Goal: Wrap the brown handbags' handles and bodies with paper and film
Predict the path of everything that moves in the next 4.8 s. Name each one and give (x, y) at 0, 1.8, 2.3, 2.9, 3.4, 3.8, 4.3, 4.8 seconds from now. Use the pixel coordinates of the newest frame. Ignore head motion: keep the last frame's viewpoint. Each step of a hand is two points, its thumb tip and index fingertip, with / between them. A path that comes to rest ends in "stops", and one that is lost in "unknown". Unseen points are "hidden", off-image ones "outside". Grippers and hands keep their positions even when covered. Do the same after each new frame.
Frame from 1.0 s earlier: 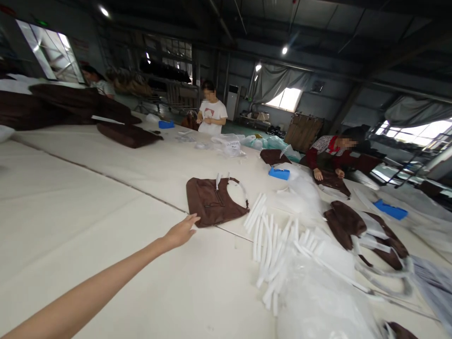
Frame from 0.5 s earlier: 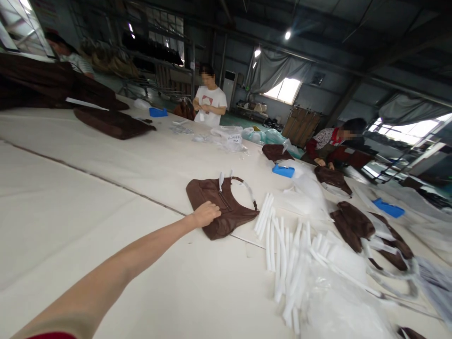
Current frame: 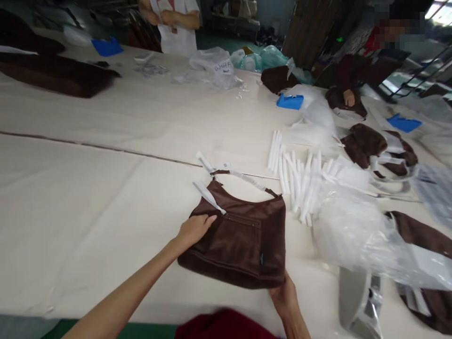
brown handbag: (237, 243) (219, 241) (223, 240) (232, 242) (239, 240) (241, 238) (248, 240) (259, 246)
right hand: (277, 263)/(271, 259) (280, 263)/(280, 257) (266, 266)/(269, 256) (272, 200)/(275, 199) (282, 189)/(272, 197) (294, 216)/(276, 219) (270, 253)/(268, 252) (347, 264)/(351, 252)

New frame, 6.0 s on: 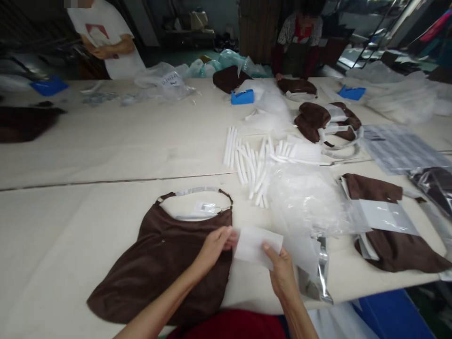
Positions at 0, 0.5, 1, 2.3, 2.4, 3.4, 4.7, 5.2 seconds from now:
brown handbag: (168, 266) (161, 245) (156, 242) (159, 240) (158, 239) (173, 237) (173, 228) (167, 219)
white wrapping paper sheet: (258, 246) (257, 217) (226, 216) (215, 209) (214, 208) (205, 216) (206, 222) (207, 225)
left hand: (233, 228)/(235, 236) (230, 205)/(231, 208) (216, 216)/(219, 222) (217, 212)/(212, 209) (217, 212)/(213, 209) (198, 208)/(206, 213) (207, 210)/(212, 220) (206, 216)/(216, 229)
right hand: (265, 245)/(261, 242) (260, 215)/(261, 213) (222, 209)/(223, 208) (221, 212)/(220, 213) (222, 212)/(220, 213) (211, 214)/(214, 220) (215, 231)/(213, 233) (208, 213)/(212, 204)

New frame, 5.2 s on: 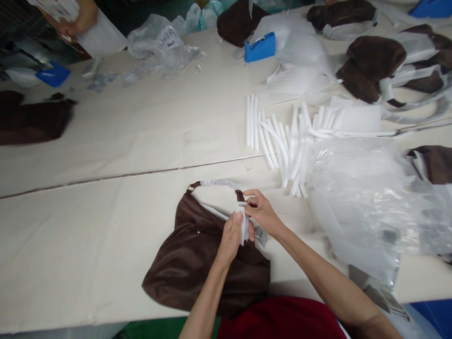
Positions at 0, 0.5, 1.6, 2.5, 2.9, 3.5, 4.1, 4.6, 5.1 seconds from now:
brown handbag: (203, 258) (206, 256) (214, 276) (230, 260) (233, 263) (219, 281) (212, 274) (216, 270) (219, 259)
white wrapping paper sheet: (242, 222) (244, 219) (259, 224) (268, 221) (271, 224) (270, 231) (267, 235) (266, 235) (256, 230)
left hand: (240, 213)/(252, 226) (244, 211)/(250, 224) (259, 226)/(259, 231) (271, 226)/(263, 227) (274, 229)/(265, 229) (271, 234)/(267, 241) (267, 237)/(265, 243) (263, 236)/(263, 248) (255, 230)/(256, 238)
right hand: (242, 209)/(243, 197) (246, 209)/(251, 209) (261, 210)/(262, 217) (394, 283)/(388, 289) (424, 333)/(412, 333) (326, 291)/(322, 292) (271, 240)/(276, 246) (270, 243)/(272, 245) (260, 237)/(262, 239)

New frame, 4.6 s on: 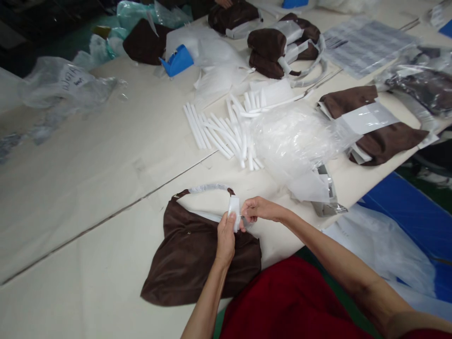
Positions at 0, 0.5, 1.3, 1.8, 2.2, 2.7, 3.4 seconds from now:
brown handbag: (199, 258) (200, 250) (201, 220) (214, 210) (218, 207) stops
white wrapping paper sheet: (234, 211) (227, 212) (226, 205) (226, 192) (239, 176) stops
clear plastic bag of paper sheets: (297, 144) (297, 144) (297, 144) (297, 144) (297, 144) (288, 131) (288, 135)
gray tape dispenser: (326, 193) (326, 193) (326, 193) (326, 193) (326, 193) (326, 193) (324, 181)
left hand: (233, 213)/(239, 223) (226, 212)/(231, 219) (227, 206)/(231, 209) (228, 194)/(229, 190) (282, 178)/(267, 156) (257, 153)/(253, 135) (252, 160)/(259, 142)
right hand: (241, 215)/(245, 217) (233, 216)/(236, 217) (230, 199)/(231, 209) (256, 211)/(257, 202) (301, 197)/(302, 198) (282, 165)/(282, 159) (321, 178)/(331, 176)

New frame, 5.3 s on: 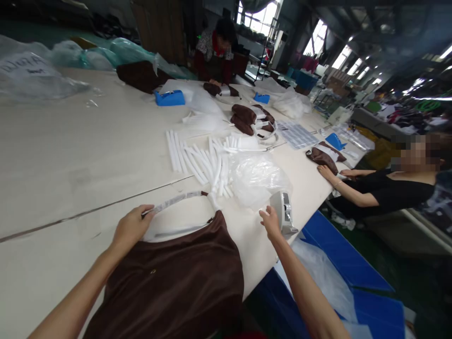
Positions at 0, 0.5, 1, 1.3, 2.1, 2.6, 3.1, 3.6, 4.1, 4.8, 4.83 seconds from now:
brown handbag: (173, 282) (175, 291) (165, 299) (163, 314) (167, 324) (165, 322) (171, 320) (172, 318) (165, 314) (180, 277) (180, 277)
white wrapping paper sheet: hidden (286, 199) (220, 260) (221, 260) (158, 259) (160, 261) (162, 264) (153, 266) (150, 272) stops
left hand: (151, 213)/(153, 210) (130, 226)/(119, 228) (125, 236)/(129, 243) (147, 251)/(145, 257) (155, 274)/(159, 262) (153, 272)/(157, 260) (149, 277)/(154, 263) (150, 274)/(153, 274) (147, 286)/(154, 276) (147, 283)/(146, 284) (147, 283)/(147, 283)
right hand: (260, 210)/(262, 206) (287, 204)/(293, 206) (229, 254)/(226, 246) (223, 259)/(223, 255) (164, 250)/(167, 248) (163, 267)/(167, 258) (186, 269)/(185, 241) (162, 266)/(170, 263) (160, 273)/(158, 255) (163, 267)/(152, 269) (164, 267)/(152, 270)

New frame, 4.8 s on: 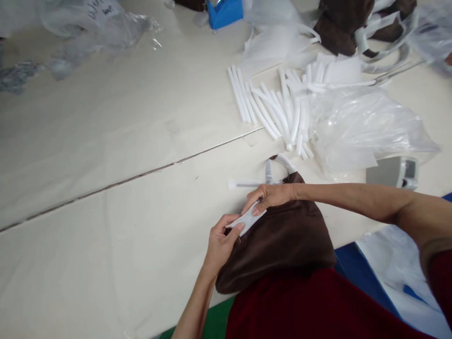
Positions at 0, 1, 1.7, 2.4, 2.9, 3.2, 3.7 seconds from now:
brown handbag: (279, 235) (278, 236) (277, 239) (272, 243) (272, 247) (276, 247) (276, 246)
left hand: (243, 224)/(241, 222) (241, 220)/(244, 212) (244, 223)/(246, 218) (240, 218)/(240, 211) (244, 225)/(242, 211) (252, 231)/(252, 218) (253, 227)/(249, 222)
right hand: (257, 218)/(245, 215) (249, 211)/(242, 211) (250, 220)/(243, 224) (264, 208)/(263, 213) (255, 215)/(250, 210) (248, 207)/(250, 208) (248, 207)/(251, 207)

